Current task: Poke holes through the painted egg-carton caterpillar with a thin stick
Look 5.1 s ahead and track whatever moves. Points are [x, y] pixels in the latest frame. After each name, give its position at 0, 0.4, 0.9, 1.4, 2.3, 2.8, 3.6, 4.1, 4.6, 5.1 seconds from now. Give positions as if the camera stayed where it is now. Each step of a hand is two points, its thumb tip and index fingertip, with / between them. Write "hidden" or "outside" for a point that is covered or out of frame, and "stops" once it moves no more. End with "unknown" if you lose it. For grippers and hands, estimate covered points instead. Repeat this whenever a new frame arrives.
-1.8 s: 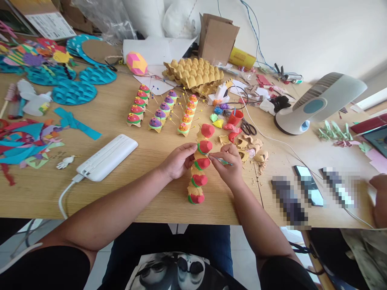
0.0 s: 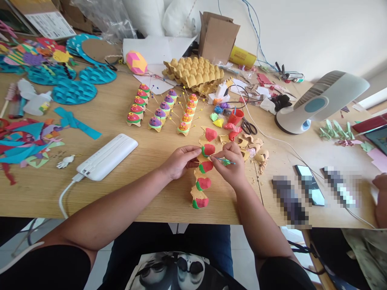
red and green egg-carton caterpillar strip: [204, 168] [204, 168] [204, 168] [205, 167] [202, 165] [199, 163] [198, 164] [196, 163] [196, 163] [200, 161]
thin teal stick: [220, 160] [220, 160] [220, 160] [220, 160] [220, 159] [222, 158] [222, 159] [223, 161] [223, 161] [229, 149]
left hand: [202, 151]/[202, 151] [201, 150]/[202, 151] [202, 150]/[202, 151] [202, 151]/[202, 152] [199, 148]/[200, 149] [196, 144]/[199, 147] stops
right hand: [212, 156]/[212, 159] [212, 156]/[214, 160] [211, 156]/[213, 160] [211, 156]/[213, 160] [210, 155]/[210, 158] [211, 155]/[211, 157] [212, 155]/[212, 158] [213, 157]/[212, 159] [213, 156]/[214, 159] [222, 146]/[223, 149]

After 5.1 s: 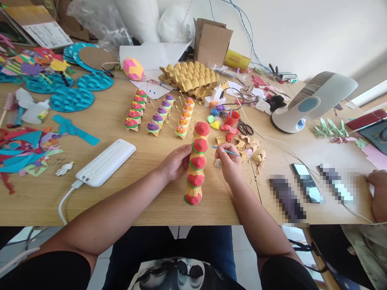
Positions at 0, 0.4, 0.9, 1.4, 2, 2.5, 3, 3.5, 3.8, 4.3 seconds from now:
red and green egg-carton caterpillar strip: [198, 163] [199, 164] [203, 167] [201, 167] [201, 167] [200, 168] [202, 170] [202, 170] [200, 167] [199, 164]
thin teal stick: [226, 151] [226, 150] [221, 158] [218, 159] [219, 160] [215, 160] [214, 161] [218, 156] [219, 154] [217, 150]
left hand: [193, 146]/[196, 149] [197, 147]/[200, 151] [200, 151]/[206, 151] [200, 153]/[203, 152] [196, 150]/[200, 154] [196, 150]/[201, 154] [197, 148]/[199, 154] [198, 149]/[199, 155] [196, 147]/[198, 153] [194, 143]/[198, 149]
right hand: [219, 148]/[220, 150] [221, 146]/[216, 147] [210, 156]/[209, 156] [207, 156]/[207, 157] [210, 157]/[206, 155] [212, 152]/[209, 155] [212, 152]/[210, 156] [214, 153]/[213, 158] [213, 149]/[210, 154] [209, 145]/[208, 149]

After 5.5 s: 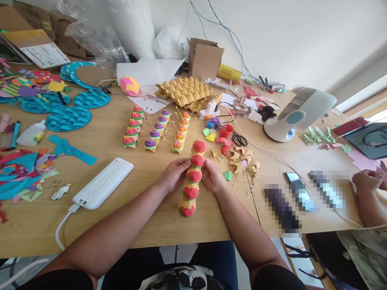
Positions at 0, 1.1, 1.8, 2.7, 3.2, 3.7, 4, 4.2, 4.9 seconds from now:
thin teal stick: [209, 167] [209, 168] [210, 170] [210, 168] [211, 168] [212, 165] [217, 163] [209, 167] [207, 168]
left hand: [192, 162]/[196, 162] [192, 164]/[194, 162] [194, 169]/[191, 172] [192, 166]/[194, 166] unknown
right hand: [206, 161]/[202, 162] [202, 167]/[200, 164] [200, 169]/[201, 168] [201, 168]/[202, 167] [202, 167]/[202, 166] [207, 162]/[203, 159] [216, 158]/[210, 158] [206, 166]/[204, 166] [200, 166]/[201, 169]

